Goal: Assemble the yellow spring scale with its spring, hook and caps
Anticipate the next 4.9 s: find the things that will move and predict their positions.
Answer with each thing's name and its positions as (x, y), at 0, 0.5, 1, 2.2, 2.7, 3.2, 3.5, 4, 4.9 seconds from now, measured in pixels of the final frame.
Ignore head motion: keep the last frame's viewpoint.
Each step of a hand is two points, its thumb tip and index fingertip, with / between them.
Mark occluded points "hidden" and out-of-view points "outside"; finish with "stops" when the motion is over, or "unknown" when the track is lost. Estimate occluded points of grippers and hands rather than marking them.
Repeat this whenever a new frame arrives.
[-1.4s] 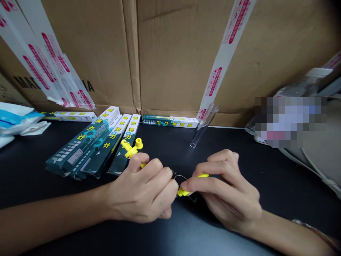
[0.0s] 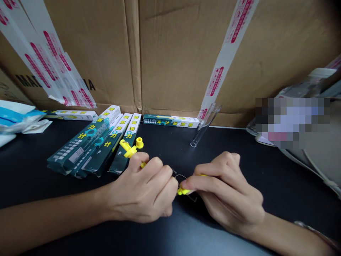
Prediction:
yellow slotted plastic indicator rod: (190, 188) (190, 189) (189, 193) (191, 194) (190, 194) (190, 193) (190, 195) stops
left hand: (167, 186)/(163, 190) (167, 187)/(164, 191) (168, 193)/(166, 192) (167, 194)/(163, 198) (166, 189)/(162, 195) (166, 191)/(162, 196) (166, 192)/(164, 195) (164, 190)/(164, 194) (167, 193)/(167, 194)
right hand: (195, 175)/(184, 184) (193, 176)/(182, 186) (193, 176)/(184, 188) (193, 180)/(184, 188) (192, 184)/(184, 190) (193, 178)/(184, 188) stops

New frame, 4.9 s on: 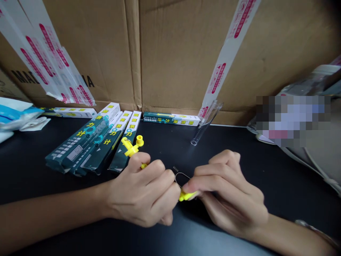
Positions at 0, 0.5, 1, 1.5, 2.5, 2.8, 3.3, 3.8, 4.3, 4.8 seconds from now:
yellow slotted plastic indicator rod: (191, 194) (191, 195) (191, 197) (189, 207) (191, 199) (191, 198) (186, 217) (192, 202) stops
left hand: (168, 191)/(167, 192) (169, 194)/(166, 194) (170, 196)/(166, 197) (173, 198)/(166, 195) (170, 196)/(165, 197) (169, 196)/(167, 196) (175, 193)/(167, 196) (173, 201)/(165, 199) (176, 203)/(169, 198) (171, 199)/(169, 196)
right hand: (195, 176)/(187, 189) (195, 174)/(185, 191) (194, 178)/(185, 191) (197, 185)/(185, 198) (194, 181)/(184, 190) (193, 180)/(185, 191) (200, 196)/(184, 206) (198, 184)/(188, 195) (196, 183)/(188, 195) (195, 180)/(187, 195)

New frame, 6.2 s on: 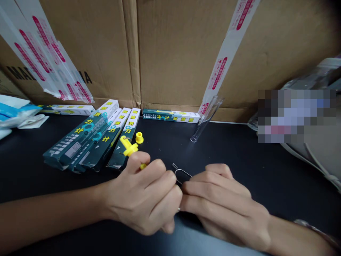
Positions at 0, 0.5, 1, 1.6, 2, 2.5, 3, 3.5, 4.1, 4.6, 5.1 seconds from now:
yellow plastic hanger cap with spring: (131, 149) (128, 150) (128, 148) (128, 149) (129, 146) (128, 142) (127, 144) (128, 142) stops
yellow slotted plastic indicator rod: (190, 197) (190, 196) (198, 202) (207, 219) (205, 220) (203, 224) (194, 188) (190, 189) (194, 190) stops
left hand: (173, 198)/(166, 198) (173, 202)/(166, 196) (170, 194)/(162, 197) (168, 192)/(162, 195) (171, 188)/(168, 188) (166, 177)/(164, 184) (160, 184)/(160, 192) (160, 184)/(160, 192) (157, 185)/(159, 193) (157, 185)/(160, 194) (157, 189)/(160, 195)
right hand: (191, 193)/(176, 199) (194, 180)/(185, 192) (201, 196)/(190, 202) (185, 205)/(180, 195) (186, 199)/(183, 197) (184, 199)/(179, 198) (200, 191)/(184, 191) (193, 187)/(182, 187) (200, 181)/(181, 183) (198, 178)/(181, 179) (198, 175)/(181, 180)

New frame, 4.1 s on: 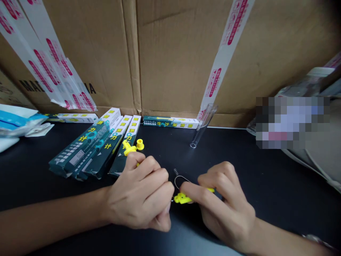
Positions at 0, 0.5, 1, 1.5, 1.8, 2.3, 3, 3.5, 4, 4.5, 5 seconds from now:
yellow plastic hanger cap with spring: (130, 150) (132, 151) (131, 150) (132, 151) (133, 148) (133, 151) (134, 152) (134, 153) (131, 157) stops
yellow slotted plastic indicator rod: (192, 196) (193, 194) (192, 194) (192, 198) (188, 215) (192, 199) (191, 200) (190, 202) (191, 209) (190, 213) (191, 212)
left hand: (158, 192)/(159, 200) (157, 192)/(160, 201) (157, 196)/(160, 202) (157, 196)/(160, 204) (159, 192)/(161, 199) (158, 196)/(160, 204) (157, 199)/(161, 207) (159, 198)/(162, 206) (170, 214)/(166, 205) (171, 211)/(164, 207) (168, 209)/(162, 211)
right hand: (198, 188)/(180, 189) (196, 184)/(181, 186) (196, 181)/(181, 187) (195, 183)/(180, 190) (196, 203)/(178, 202) (196, 185)/(182, 191) (193, 184)/(181, 193) (191, 186)/(179, 195) (194, 194)/(179, 199) (196, 201)/(178, 200) (197, 200)/(179, 199)

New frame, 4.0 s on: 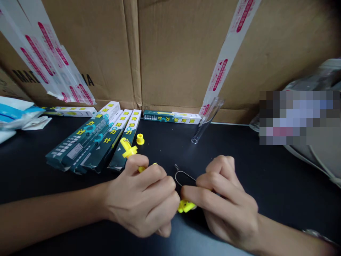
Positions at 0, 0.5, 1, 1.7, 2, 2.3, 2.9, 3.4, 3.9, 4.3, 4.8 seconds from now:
yellow slotted plastic indicator rod: (192, 205) (192, 208) (193, 208) (194, 207) (194, 207) (193, 206) (193, 207) (193, 204) (191, 207) (194, 208) (197, 214)
left hand: (170, 210)/(166, 200) (172, 207)/(164, 202) (168, 205)/(162, 206) (169, 205)/(163, 206) (167, 204)/(162, 205) (166, 200)/(160, 205) (166, 201)/(162, 204) (162, 197)/(159, 203) (162, 194)/(159, 200) (163, 189)/(160, 195) (165, 192)/(162, 197)
right hand: (196, 190)/(180, 194) (198, 197)/(179, 196) (199, 195)/(180, 194) (200, 195)/(181, 193) (199, 195)/(181, 195) (198, 194)/(181, 194) (201, 199)/(182, 197) (199, 194)/(182, 195) (198, 192)/(181, 198) (191, 207)/(180, 203) (184, 202)/(179, 195)

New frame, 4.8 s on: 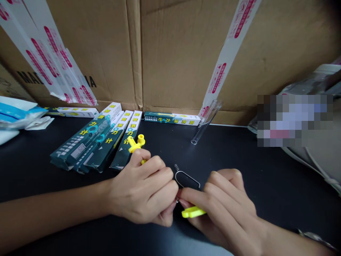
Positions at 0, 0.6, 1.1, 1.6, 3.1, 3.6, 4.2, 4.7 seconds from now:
yellow slotted plastic indicator rod: (197, 211) (195, 186) (193, 193) (193, 195) (194, 207) (193, 203) (193, 202) (197, 201)
left hand: (166, 190)/(163, 195) (161, 187)/(161, 194) (160, 189)/(164, 196) (165, 195)/(163, 199) (167, 192)/(164, 197) (166, 188)/(164, 195) (173, 189)/(173, 184) (162, 192)/(162, 202)
right hand: (184, 200)/(180, 193) (197, 192)/(183, 187) (194, 189)/(185, 194) (193, 193)/(181, 192) (193, 212)/(184, 206) (181, 204)/(180, 194) (185, 199)/(180, 193) (197, 203)/(186, 199)

